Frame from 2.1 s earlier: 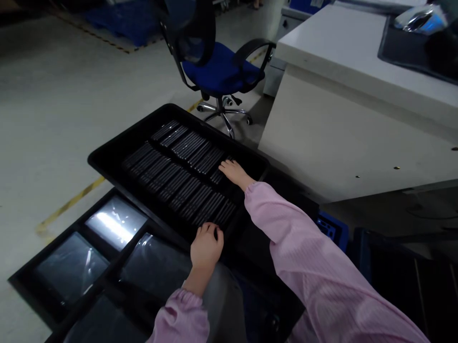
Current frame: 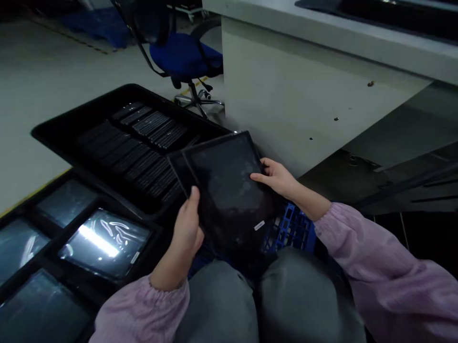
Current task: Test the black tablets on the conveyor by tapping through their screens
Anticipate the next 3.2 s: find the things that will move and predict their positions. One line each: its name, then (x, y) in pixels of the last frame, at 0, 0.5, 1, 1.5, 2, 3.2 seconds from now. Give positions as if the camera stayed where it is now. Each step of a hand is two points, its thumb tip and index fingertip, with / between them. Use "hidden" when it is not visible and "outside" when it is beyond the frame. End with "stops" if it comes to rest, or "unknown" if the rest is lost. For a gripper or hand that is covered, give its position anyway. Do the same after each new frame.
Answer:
black tablet in plastic film: (233, 189) (257, 176) (250, 184) (250, 184) (250, 184) hidden
black tablet in plastic film: (197, 198) (235, 218) (237, 205) (237, 205) (237, 205) hidden
black foam sheet: hidden hidden hidden outside outside (250, 202)
left hand: (199, 183)/(210, 184) (223, 217)/(224, 214) (220, 234)/(218, 245) (265, 237)/(265, 243) (255, 239)/(258, 246) unknown
right hand: (245, 175)/(251, 169) (256, 166)/(255, 160) (298, 204)/(294, 186) outside outside (252, 253)/(245, 253)

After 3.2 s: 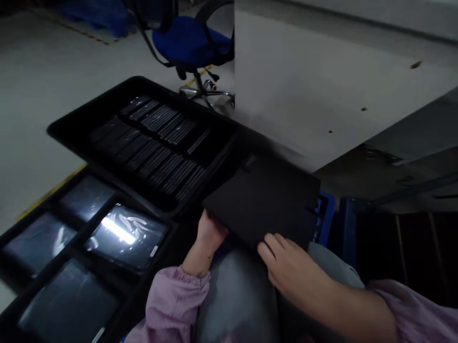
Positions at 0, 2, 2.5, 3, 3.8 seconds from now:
black foam sheet: (263, 202) (250, 210) stops
pair of black tablets: hidden hidden (182, 172) (130, 204) (269, 204)

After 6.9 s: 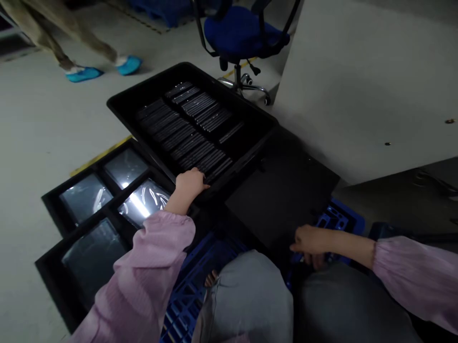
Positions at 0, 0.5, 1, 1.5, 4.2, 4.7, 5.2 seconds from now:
pair of black tablets: (216, 171) (224, 174) (200, 155) (264, 194) (270, 173) hidden hidden
left hand: (205, 184)/(203, 180) (213, 181)/(218, 179) (179, 146)/(171, 136) (216, 162)/(207, 164) (225, 195)/(236, 192) (232, 199)/(238, 192) (205, 175)/(201, 169)

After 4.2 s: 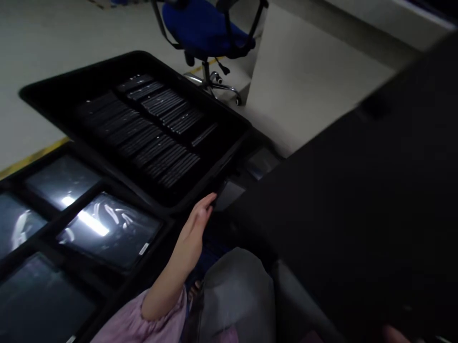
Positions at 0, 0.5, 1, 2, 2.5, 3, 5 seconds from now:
black tablet in plastic film: hidden hidden hidden hidden (283, 225) (278, 177) hidden
black tablet in plastic film: hidden hidden hidden hidden (272, 241) (244, 217) hidden
left hand: (203, 204)/(214, 198) (210, 206)/(216, 197) (177, 182)/(172, 175) unknown

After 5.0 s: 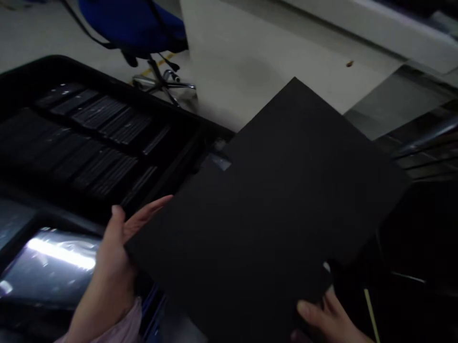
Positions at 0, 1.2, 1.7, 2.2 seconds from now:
black foam sheet: (268, 214) (222, 189) (227, 214) (227, 214)
pair of black tablets: hidden (139, 172) (165, 181) (204, 194)
left hand: (124, 193)/(170, 198) (138, 186)/(133, 181) unknown
right hand: (302, 294)/(288, 277) (217, 221)/(226, 228) (174, 177)/(182, 138) (226, 176)/(230, 177)

